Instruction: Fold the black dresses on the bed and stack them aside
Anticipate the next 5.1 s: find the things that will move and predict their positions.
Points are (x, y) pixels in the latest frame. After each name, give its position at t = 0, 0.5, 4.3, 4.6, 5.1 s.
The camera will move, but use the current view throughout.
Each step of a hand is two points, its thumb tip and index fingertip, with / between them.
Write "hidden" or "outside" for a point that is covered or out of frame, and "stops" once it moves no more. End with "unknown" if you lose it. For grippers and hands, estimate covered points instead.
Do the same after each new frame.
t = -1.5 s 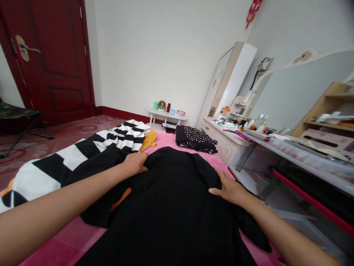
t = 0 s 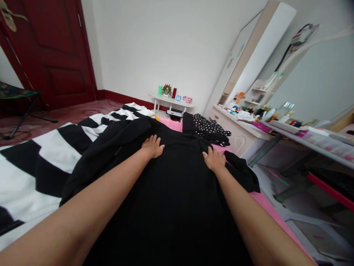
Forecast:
plain black long-sleeved dress: (174, 198) (180, 212) (175, 254) (175, 254) (172, 217)
left hand: (164, 144)/(159, 138) (166, 163)/(162, 153) (148, 248)/(155, 232) (179, 168)/(179, 160) (180, 168)/(179, 158)
right hand: (204, 152)/(210, 147) (221, 175)/(219, 167) unknown

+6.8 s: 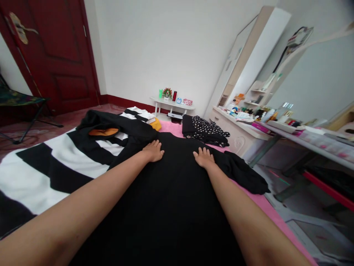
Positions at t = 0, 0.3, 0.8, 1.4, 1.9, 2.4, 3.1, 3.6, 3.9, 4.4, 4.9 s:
plain black long-sleeved dress: (171, 201) (164, 214) (171, 220) (180, 208) (180, 213) (183, 206) (177, 198) (167, 215) (167, 215) (157, 206) (158, 214)
left hand: (166, 150)/(162, 143) (164, 158)/(162, 149) (158, 193)/(164, 176) (182, 173)/(183, 162) unknown
right hand: (193, 150)/(199, 147) (191, 168)/(197, 157) (204, 202)/(200, 183) (239, 176)/(238, 161) (247, 174)/(262, 176) (227, 155)/(229, 155) (188, 147)/(189, 141) (180, 152)/(183, 147) (181, 159)/(185, 152) unknown

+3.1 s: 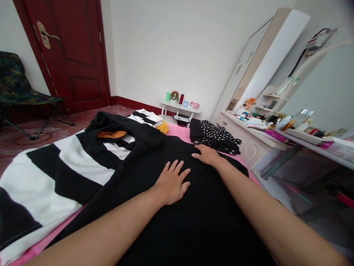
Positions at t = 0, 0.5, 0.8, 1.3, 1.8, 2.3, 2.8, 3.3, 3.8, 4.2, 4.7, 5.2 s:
plain black long-sleeved dress: (185, 214) (174, 234) (174, 234) (162, 219) (164, 231) (170, 225) (170, 229) (178, 242) (193, 246) (190, 254) (193, 264) (191, 249)
left hand: (190, 182)/(191, 170) (189, 184)/(189, 170) (183, 196)/(185, 178) (105, 124)/(95, 122) (120, 96)/(113, 96) (168, 160)/(168, 151) (153, 166)/(157, 165) (169, 180)/(181, 170) (200, 165)/(205, 166) (188, 143)/(185, 151) (203, 159)/(200, 154) (185, 167)/(179, 147)
right hand: (196, 154)/(197, 147) (188, 159)/(191, 153) (189, 167)/(193, 158) unknown

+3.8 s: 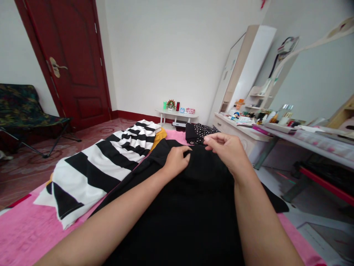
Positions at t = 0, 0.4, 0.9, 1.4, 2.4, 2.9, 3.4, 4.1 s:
left hand: (189, 156)/(193, 157) (178, 141)/(178, 147) (188, 150)/(188, 148) (180, 161)/(174, 147) (172, 163)/(172, 162) (170, 165)/(173, 163) (174, 168)/(174, 163) (170, 168)/(170, 166)
right hand: (204, 139)/(204, 139) (192, 154)/(194, 141) (242, 126)/(239, 126) (256, 130)/(246, 132) (241, 158)/(246, 157) (226, 156)/(236, 152) (228, 151)/(232, 153) (258, 137)/(263, 137)

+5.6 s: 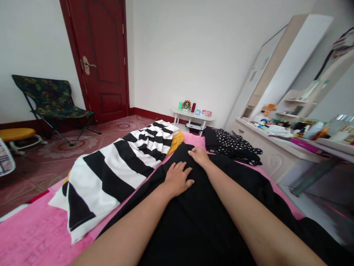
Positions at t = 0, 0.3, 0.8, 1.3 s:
plain black long-sleeved dress: (202, 214) (200, 209) (196, 237) (182, 245)
left hand: (194, 181)/(193, 169) (195, 181)/(194, 169) (195, 181)/(193, 171) (138, 215)/(149, 196)
right hand: (190, 153)/(191, 154) (188, 151)/(189, 154) (193, 174)/(194, 164) (197, 185)/(202, 173)

